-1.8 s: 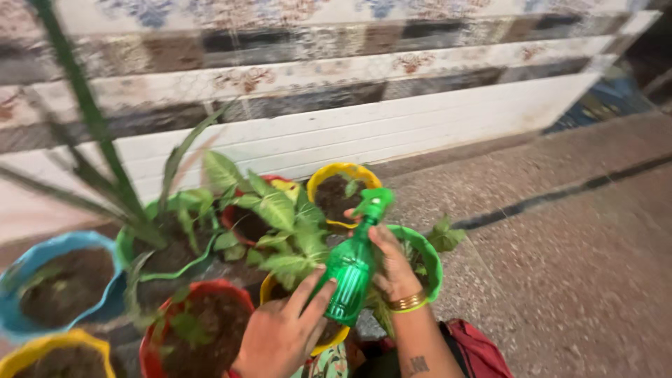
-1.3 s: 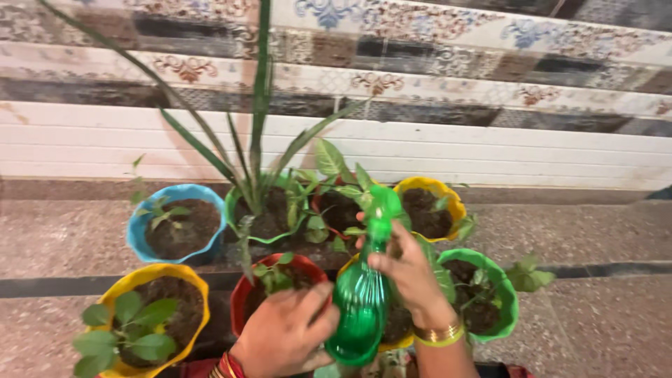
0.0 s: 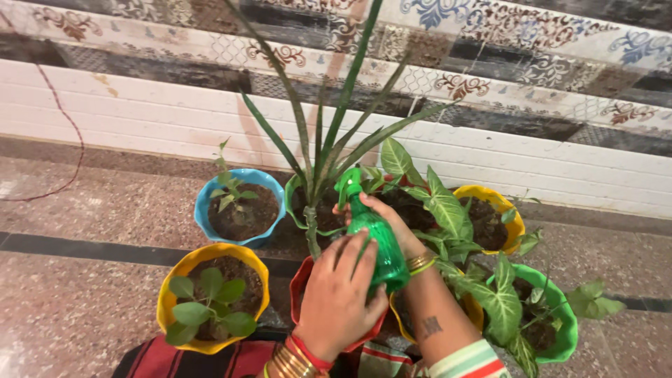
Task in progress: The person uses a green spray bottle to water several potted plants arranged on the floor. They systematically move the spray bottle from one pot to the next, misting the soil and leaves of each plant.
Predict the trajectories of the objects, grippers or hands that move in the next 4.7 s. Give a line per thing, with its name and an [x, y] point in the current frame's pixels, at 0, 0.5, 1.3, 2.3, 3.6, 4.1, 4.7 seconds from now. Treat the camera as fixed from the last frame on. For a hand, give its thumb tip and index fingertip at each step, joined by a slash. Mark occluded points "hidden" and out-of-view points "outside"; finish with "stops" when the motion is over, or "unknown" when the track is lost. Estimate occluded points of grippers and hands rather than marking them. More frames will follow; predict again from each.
green spray bottle: [374, 236] [358, 232] [310, 246] [422, 347] [436, 373] [439, 365] outside
left hand: [382, 288]/[374, 242] [372, 295]/[371, 243] [381, 308]/[373, 278] outside/[417, 364] outside/[445, 369] outside outside
right hand: [361, 195]/[342, 203] [348, 197]/[331, 203] [312, 209]/[294, 220] [448, 311]/[393, 272] [454, 338]/[408, 335] [451, 344]/[426, 338] outside/[489, 374]

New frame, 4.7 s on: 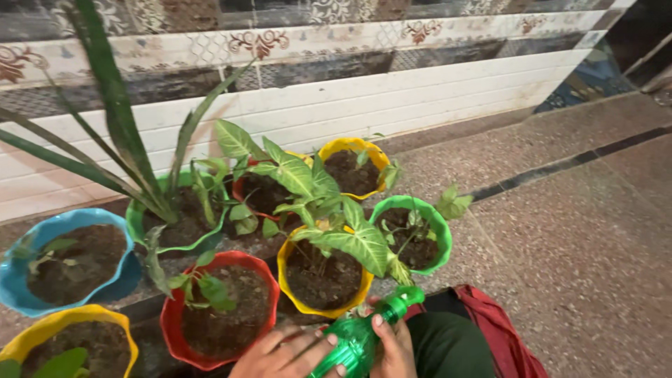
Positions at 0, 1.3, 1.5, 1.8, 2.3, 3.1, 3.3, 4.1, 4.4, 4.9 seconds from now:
green spray bottle: [357, 338] [397, 264] [397, 262] [399, 251] [363, 212] [384, 248] [337, 276] [297, 296] [297, 306] [271, 275]
left hand: [330, 361]/[333, 345] [364, 291]/[366, 255] [363, 288]/[363, 254] [344, 280]/[356, 247] [332, 254]/[330, 224] [355, 304]/[380, 277] [330, 350]/[361, 336] [299, 345]/[317, 326] [304, 345]/[321, 324] [269, 323]/[260, 269]
right hand: [379, 317]/[374, 297] [421, 237]/[407, 242] [421, 235]/[412, 240] [426, 226]/[433, 210] [382, 173]/[372, 177] [398, 195]/[370, 183] [343, 239]/[307, 231] [306, 267]/[282, 278] [302, 283]/[282, 293] [274, 225]/[249, 241]

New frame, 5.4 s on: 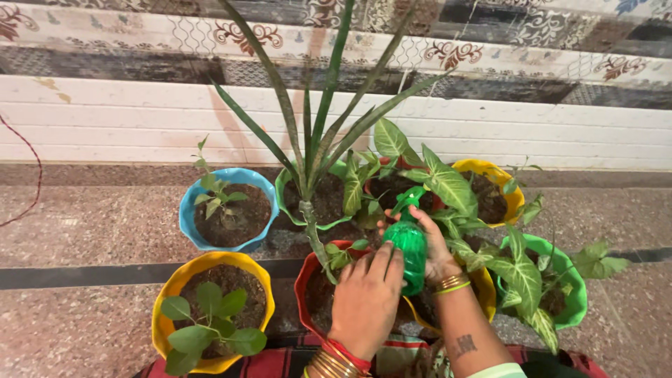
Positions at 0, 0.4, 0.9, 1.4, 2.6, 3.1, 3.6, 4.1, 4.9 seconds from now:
green spray bottle: [404, 245] [396, 230] [470, 312] outside [544, 237] [568, 281] [419, 251] [409, 251] [338, 232]
left hand: [403, 283]/[399, 251] [420, 301]/[423, 262] outside/[485, 369] outside [562, 271]/[562, 235] [541, 343]/[565, 290] [421, 302]/[410, 251] [431, 315]/[419, 264] [364, 282]/[328, 237]
right hand: [412, 207]/[392, 217] [391, 194]/[361, 196] [482, 264]/[438, 250] [671, 364]/[622, 328] [542, 199]/[518, 205] [575, 229]/[546, 215] [420, 208]/[404, 218] [395, 201]/[369, 206] [307, 189]/[300, 203]

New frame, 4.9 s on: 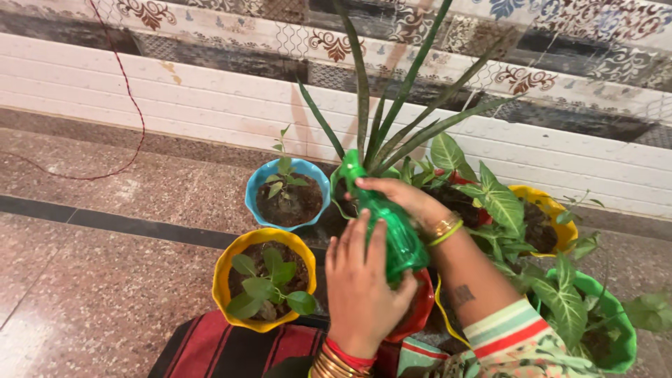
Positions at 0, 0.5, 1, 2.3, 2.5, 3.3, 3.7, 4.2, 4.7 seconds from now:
green spray bottle: [384, 224] [326, 232] [336, 290] outside outside outside outside outside [585, 287]
left hand: [402, 269]/[378, 221] [338, 262]/[322, 222] [354, 325]/[365, 283] outside outside outside outside outside [599, 309]/[601, 276]
right hand: [361, 183]/[351, 195] [310, 198]/[304, 214] [317, 235]/[307, 255] [474, 354]/[447, 347] [499, 345]/[476, 343] outside/[656, 368] [643, 375]/outside outside/[648, 300] [591, 250]/[564, 255]

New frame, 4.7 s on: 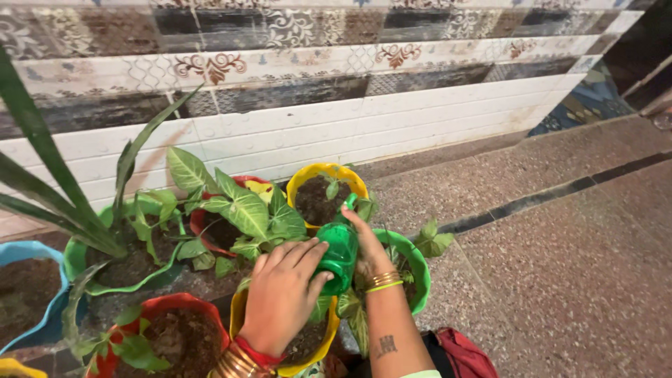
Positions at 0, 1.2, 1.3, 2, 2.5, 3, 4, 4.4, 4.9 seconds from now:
green spray bottle: [337, 250] [160, 291] [171, 292] outside outside [227, 371] [108, 266] [115, 280] outside
left hand: [330, 277]/[324, 244] [127, 350]/[98, 304] [128, 342]/[107, 303] outside/[94, 368] outside outside [76, 315]/[46, 285] [76, 321]/[49, 298] outside
right hand: [346, 206]/[332, 220] [186, 229]/[174, 247] [197, 231]/[182, 251] [202, 317]/[178, 324] [298, 340]/[270, 345] [230, 332]/[198, 345] [119, 217]/[116, 243] [124, 225]/[120, 252] [28, 223]/[4, 260]

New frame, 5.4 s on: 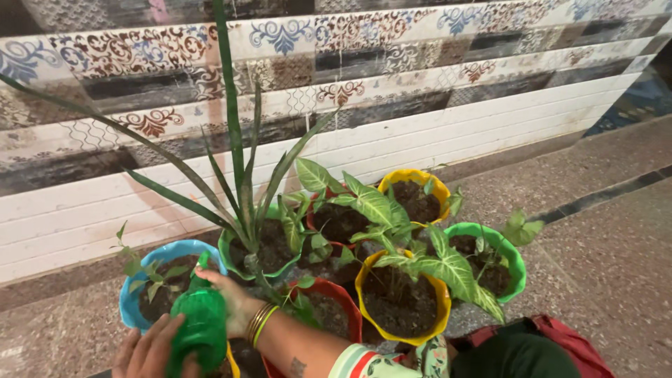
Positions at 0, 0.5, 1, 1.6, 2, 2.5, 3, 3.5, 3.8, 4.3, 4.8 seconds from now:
green spray bottle: [200, 317] [213, 328] [226, 372] outside [363, 373] [382, 352] [476, 349] [518, 300] [515, 305] [515, 297] [467, 242]
left hand: [194, 351]/[178, 317] [208, 369]/[203, 327] outside/[225, 351] outside outside outside/[389, 360] outside/[440, 362] [521, 326]/[524, 290] [506, 341]/[512, 307] [499, 337]/[510, 307] [470, 273]/[468, 244]
right hand: [199, 270]/[184, 298] [210, 276]/[201, 299] [216, 336]/[199, 359] [352, 342]/[328, 358] [372, 321]/[350, 334] [401, 309]/[385, 319] [518, 315]/[491, 308] [517, 259]/[499, 266] [519, 263]/[502, 269] [525, 252]/[508, 256] [460, 207]/[445, 218]

